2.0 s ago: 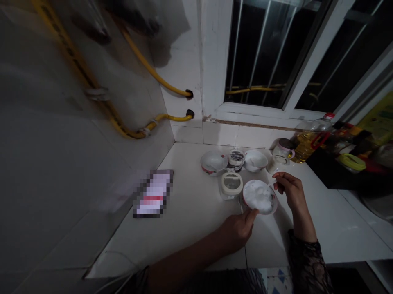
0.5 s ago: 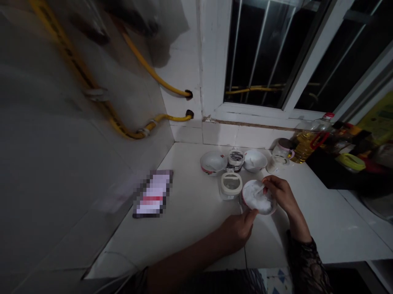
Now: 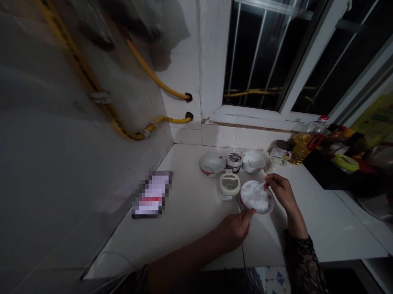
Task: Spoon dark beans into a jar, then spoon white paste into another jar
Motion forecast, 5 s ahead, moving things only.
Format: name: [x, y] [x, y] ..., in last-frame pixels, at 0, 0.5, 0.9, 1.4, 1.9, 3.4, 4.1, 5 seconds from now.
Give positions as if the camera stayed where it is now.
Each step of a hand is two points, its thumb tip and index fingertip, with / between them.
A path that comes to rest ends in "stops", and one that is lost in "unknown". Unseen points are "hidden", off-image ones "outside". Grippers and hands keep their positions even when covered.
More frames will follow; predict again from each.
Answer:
small white plastic spoon: [263, 185] [264, 184] [265, 183] [253, 178] [243, 183] [263, 185] [264, 182] [265, 181]
right hand: [264, 178]/[264, 182] [268, 177]/[267, 180] [269, 178]/[268, 179] [263, 174]/[262, 176] [257, 182]/[252, 185] [268, 180]/[267, 181] [270, 178]/[269, 178] [271, 176]/[269, 179]

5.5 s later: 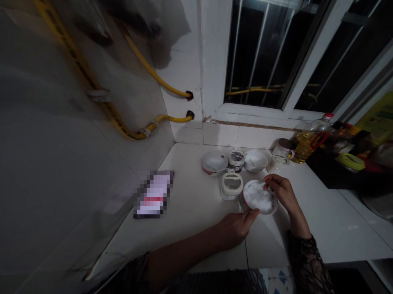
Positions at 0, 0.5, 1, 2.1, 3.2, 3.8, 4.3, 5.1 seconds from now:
small white plastic spoon: [262, 185] [267, 183] [250, 178] [261, 187] [262, 186] [268, 183] [243, 182] [258, 185]
right hand: [264, 180]/[263, 182] [273, 178]/[271, 179] [262, 175]/[260, 176] [262, 181]/[261, 184] [265, 181]/[263, 183] [273, 178]/[272, 179] [254, 182]/[250, 184] [263, 181]/[261, 182]

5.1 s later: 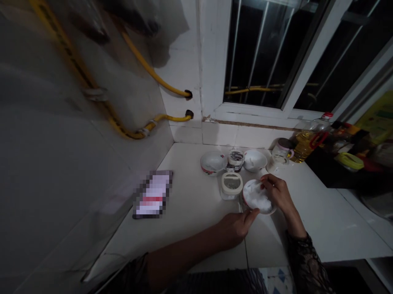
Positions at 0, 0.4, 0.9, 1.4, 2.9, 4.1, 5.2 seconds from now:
small white plastic spoon: [259, 185] [265, 185] [266, 185] [256, 175] [265, 186] [268, 183] [239, 185]
right hand: [263, 180]/[261, 182] [271, 179]/[268, 179] [272, 179]/[269, 180] [268, 173]/[266, 174] [270, 181]/[268, 181] [273, 179]/[272, 179] [253, 186]/[247, 188]

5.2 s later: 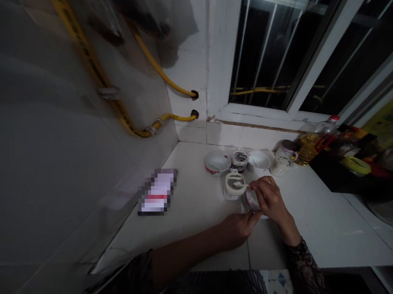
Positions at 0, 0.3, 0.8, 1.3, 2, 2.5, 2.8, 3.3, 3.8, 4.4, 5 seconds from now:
small white plastic spoon: [243, 185] [268, 185] [266, 186] [268, 187] [257, 178] [250, 180] [267, 183] [267, 186] [266, 190] [269, 186] [243, 184]
right hand: [257, 187]/[250, 189] [274, 179]/[272, 181] [270, 182]/[268, 183] [273, 182]/[271, 182] [270, 175]/[268, 175] [263, 183]/[258, 183] [271, 179]/[269, 182] [271, 181]/[269, 183] [270, 184]/[268, 185] [274, 182]/[272, 182] [256, 187]/[250, 189]

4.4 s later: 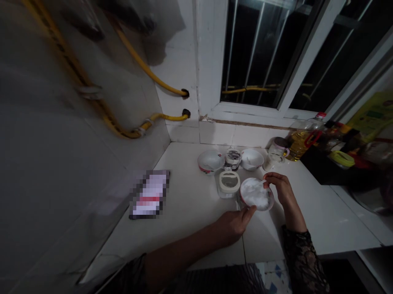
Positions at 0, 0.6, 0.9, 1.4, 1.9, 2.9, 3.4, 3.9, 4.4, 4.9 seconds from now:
small white plastic spoon: [262, 182] [236, 182] [263, 179] [259, 183] [265, 182] [249, 179] [255, 185] [262, 181] [265, 180] [235, 183]
right hand: [266, 178]/[264, 178] [249, 183]/[243, 185] [269, 173]/[266, 176] [265, 178]/[262, 179] [269, 178]/[267, 178] [262, 177]/[257, 179] [261, 180]/[258, 183] [268, 176]/[265, 177] [269, 175]/[268, 176] [248, 185]/[242, 185]

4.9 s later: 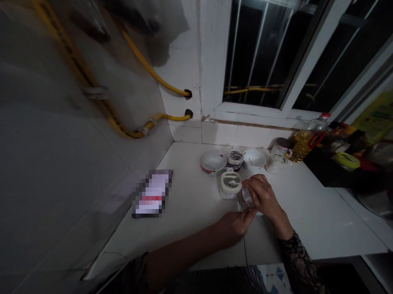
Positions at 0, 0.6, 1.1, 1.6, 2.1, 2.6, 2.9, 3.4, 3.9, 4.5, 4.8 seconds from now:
small white plastic spoon: [237, 184] [270, 186] [268, 185] [271, 182] [249, 175] [263, 180] [262, 187] [265, 188] [269, 184] [268, 181] [242, 179]
right hand: [250, 186]/[243, 186] [281, 178]/[276, 179] [274, 180]/[269, 181] [278, 178]/[275, 179] [262, 175]/[259, 175] [272, 175]/[269, 177] [268, 182]/[265, 184] [269, 183]/[266, 185] [274, 180]/[271, 181] [271, 176]/[270, 177] [255, 180]/[250, 181]

